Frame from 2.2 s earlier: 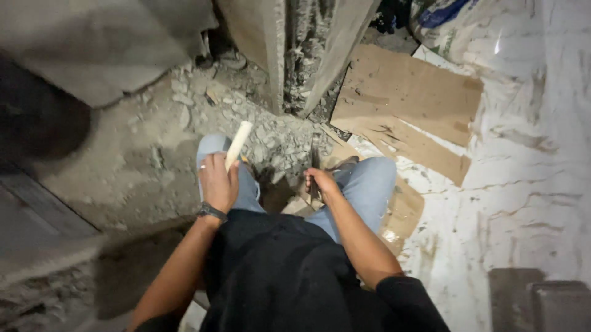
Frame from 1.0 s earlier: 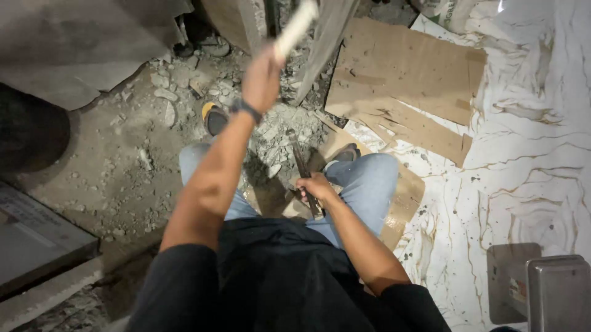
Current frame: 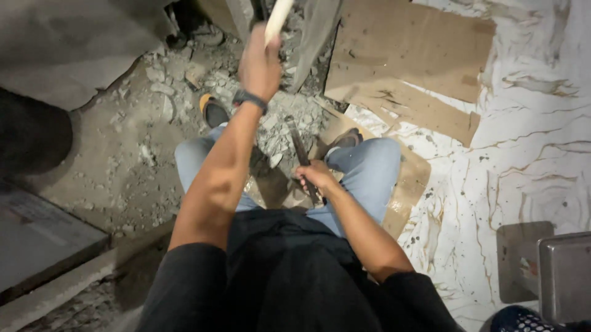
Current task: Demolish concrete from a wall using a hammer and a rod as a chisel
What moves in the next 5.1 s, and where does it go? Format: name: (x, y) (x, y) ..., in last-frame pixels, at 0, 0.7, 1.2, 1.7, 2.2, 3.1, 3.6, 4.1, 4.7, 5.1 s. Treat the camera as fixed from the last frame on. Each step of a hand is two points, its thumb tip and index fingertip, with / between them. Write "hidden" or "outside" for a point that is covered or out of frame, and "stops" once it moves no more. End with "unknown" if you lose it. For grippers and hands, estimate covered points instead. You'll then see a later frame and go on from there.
white-sleeved chisel rod: (276, 20) (284, 90) (297, 39) (296, 18) (284, 43) (293, 107) (287, 33) (291, 67) (288, 36) (321, 94)
claw hammer: (302, 157) (305, 156) (325, 141) (349, 75) (336, 107) (335, 117) (344, 72) (341, 113) (325, 67) (343, 125)
left hand: (274, 43)/(273, 36) (277, 106)/(274, 99) (285, 62)/(285, 54) (290, 40)/(283, 35) (275, 73)/(279, 68) (286, 118)/(285, 113) (283, 54)/(289, 54) (284, 91)/(287, 93) (281, 55)/(288, 56) (305, 106)/(307, 99)
right hand: (299, 171)/(300, 177) (299, 174)/(301, 177) (315, 155)/(313, 153) (346, 85)/(320, 104) (339, 121)/(324, 136) (338, 122)/(325, 147) (335, 94)/(325, 104) (345, 128)/(331, 145) (323, 91)/(320, 104) (345, 133)/(332, 153)

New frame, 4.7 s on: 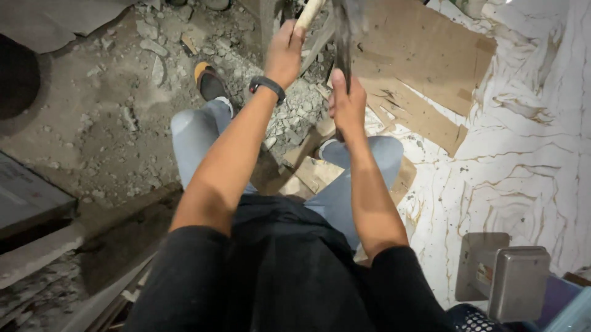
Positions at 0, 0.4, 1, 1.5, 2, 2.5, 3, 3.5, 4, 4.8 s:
white-sleeved chisel rod: (308, 14) (330, 82) (314, 19) (334, 61) (312, 17) (323, 41) (315, 8) (293, 85) (307, 15) (316, 12)
claw hammer: (344, 53) (349, 117) (374, 91) (337, 108) (358, 89) (337, 104) (369, 84) (333, 96) (373, 66) (369, 90)
left hand: (298, 33)/(304, 36) (312, 92)/(314, 85) (302, 40)/(308, 38) (316, 79)/(319, 88) (302, 40)/(308, 36) (307, 68)/(309, 66) (306, 30)/(312, 34) (286, 101)/(286, 102) (304, 35)/(307, 43) (311, 31)/(313, 33)
right hand: (339, 78)/(331, 91) (350, 124)/(333, 143) (356, 106)/(342, 114) (340, 120)/(329, 141) (354, 115)/(338, 127) (340, 115)/(326, 137) (362, 111)/(342, 120) (333, 103)/(325, 126) (357, 86)/(346, 91) (360, 117)/(341, 127)

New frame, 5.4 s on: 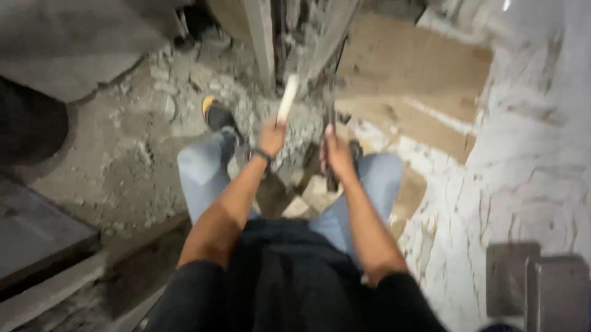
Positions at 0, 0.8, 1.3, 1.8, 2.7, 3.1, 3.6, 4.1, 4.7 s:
white-sleeved chisel rod: (287, 101) (305, 10) (304, 44) (308, 113) (255, 163) (254, 161) (241, 124) (287, 42) (297, 45)
claw hammer: (331, 124) (341, 65) (327, 137) (325, 143) (320, 165) (326, 165) (321, 147) (329, 130) (284, 144)
left hand: (281, 122)/(285, 124) (298, 39)/(296, 46) (299, 68)/(298, 67) (300, 122)/(296, 135) (254, 175)/(243, 170) (253, 175)/(241, 171) (238, 143)/(237, 143) (281, 67)/(289, 63) (292, 67)/(297, 60)
right hand: (330, 128)/(322, 150) (341, 88)/(333, 103) (320, 146)/(322, 160) (315, 150)/(318, 159) (318, 173)/(323, 178) (317, 169)/(322, 175) (313, 160)/(316, 163) (328, 156)/(331, 157) (292, 151)/(309, 129)

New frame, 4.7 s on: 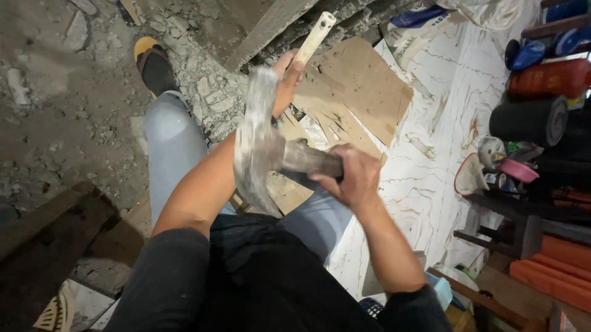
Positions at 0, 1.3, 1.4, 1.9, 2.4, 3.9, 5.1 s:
claw hammer: (300, 159) (278, 143) (282, 143) (310, 104) (318, 107) (318, 110) (321, 140)
left hand: (298, 63)/(303, 57) (294, 67)/(301, 61) (292, 65)/(299, 59) (299, 74)/(290, 62) (302, 69)/(304, 63) (296, 65)/(297, 70) (292, 64)/(289, 59)
right hand: (311, 171)/(333, 150) (298, 176)/(321, 157) (299, 173)/(323, 156) (322, 146)/(343, 142) (330, 146)/(348, 141) (323, 143)/(342, 135) (327, 142)/(348, 134)

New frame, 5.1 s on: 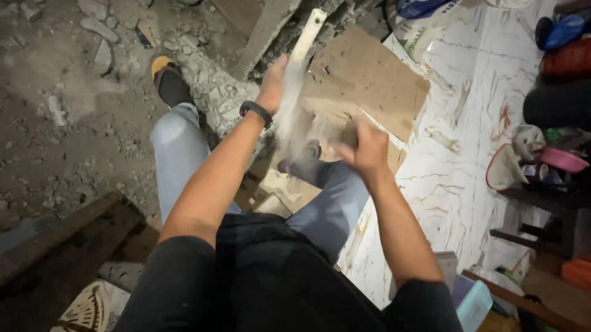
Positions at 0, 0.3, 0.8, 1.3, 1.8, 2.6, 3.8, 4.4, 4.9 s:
white-sleeved chisel rod: (306, 39) (299, 27) (266, 29) (260, 17) (264, 24) outside (260, 77) (146, 113) (163, 118)
claw hammer: (323, 134) (331, 111) (294, 160) (282, 154) stops
left hand: (294, 65)/(293, 61) (289, 63)/(286, 58) (271, 56)/(264, 50) (266, 54)/(260, 37) (266, 52)/(259, 57) (219, 11)/outside (253, 83)/(253, 81) (153, 146)/(155, 131) (169, 142)/(155, 106)
right hand: (329, 135)/(351, 126) (326, 140)/(327, 154) (286, 159)/(289, 164) (280, 146)/(277, 154) (278, 148)/(279, 150) stops

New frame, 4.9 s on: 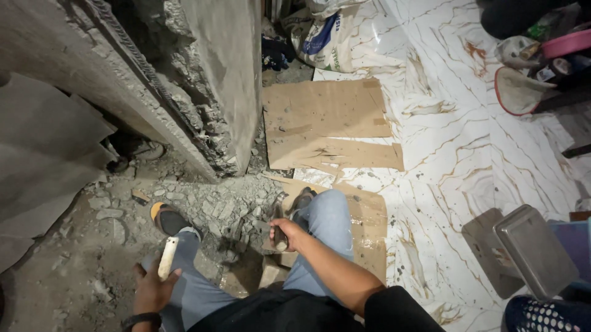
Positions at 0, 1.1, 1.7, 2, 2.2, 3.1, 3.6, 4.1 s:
white-sleeved chisel rod: (167, 258) (171, 260) (173, 259) (173, 260) (173, 260) (171, 265) (153, 267) (155, 238)
claw hammer: (278, 228) (280, 229) (281, 227) (281, 227) (281, 227) (282, 235) (270, 229) (258, 208)
left hand: (178, 274)/(159, 253) (181, 274)/(158, 255) (182, 275)/(160, 256) (182, 275)/(160, 256) (183, 275)/(161, 256) (182, 278)/(163, 260) (168, 281)/(149, 262) (180, 242)/(171, 245)
right hand: (272, 222)/(270, 224) (276, 222)/(272, 223) (277, 223)/(274, 223) (277, 222)/(274, 223) (277, 222)/(273, 222) (277, 228)/(274, 229) (265, 222)/(262, 225) (256, 238)/(260, 235)

